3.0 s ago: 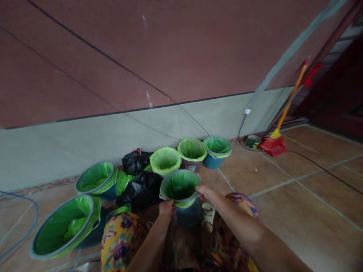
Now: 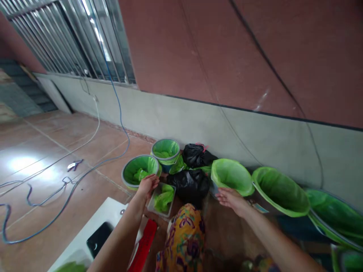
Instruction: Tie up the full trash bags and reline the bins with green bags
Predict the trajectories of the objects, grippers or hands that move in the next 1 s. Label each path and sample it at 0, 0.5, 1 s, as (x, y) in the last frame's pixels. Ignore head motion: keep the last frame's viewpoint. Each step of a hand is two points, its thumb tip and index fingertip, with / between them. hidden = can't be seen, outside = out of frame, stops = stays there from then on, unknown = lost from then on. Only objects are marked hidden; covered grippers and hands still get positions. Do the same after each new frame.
left hand: (158, 177)/(156, 175) (154, 150)/(149, 149) (156, 147)/(154, 147)
right hand: (218, 190)/(218, 191) (176, 156)/(176, 159) (176, 154)/(175, 154)

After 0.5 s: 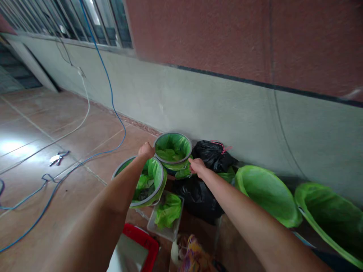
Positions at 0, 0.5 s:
right hand: (188, 159)/(188, 164) (187, 157)/(186, 156)

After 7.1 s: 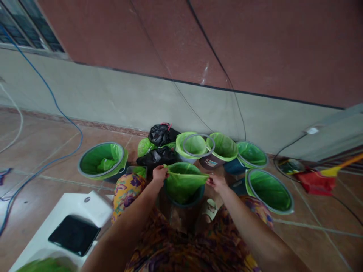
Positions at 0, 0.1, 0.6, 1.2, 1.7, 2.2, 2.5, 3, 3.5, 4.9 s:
green drawstring trash bag: (185, 184) (184, 182) (183, 181) (186, 175) (186, 181) (186, 183) (186, 173) (189, 173) (185, 175) (187, 183)
right hand: (208, 175)/(210, 175) (209, 169)/(209, 170) (204, 170)/(205, 176) (202, 166)/(200, 162) (205, 174)/(204, 168) (209, 189)/(211, 189) (210, 160)/(208, 162) (203, 150)/(200, 148) (184, 162)/(184, 156) (191, 153)/(190, 151)

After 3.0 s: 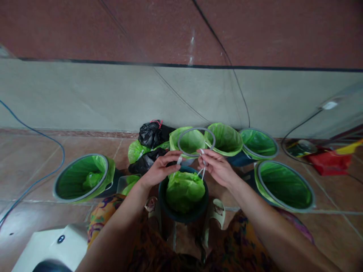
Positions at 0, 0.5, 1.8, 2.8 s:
green drawstring trash bag: (185, 191) (180, 195) (185, 199) (181, 197)
left hand: (181, 166)/(185, 159) (191, 159)/(196, 160) (198, 182)/(200, 188) (186, 176)/(194, 170)
right hand: (200, 156)/(197, 152) (178, 174)/(177, 166) (186, 160)/(184, 156) (192, 170)/(191, 173)

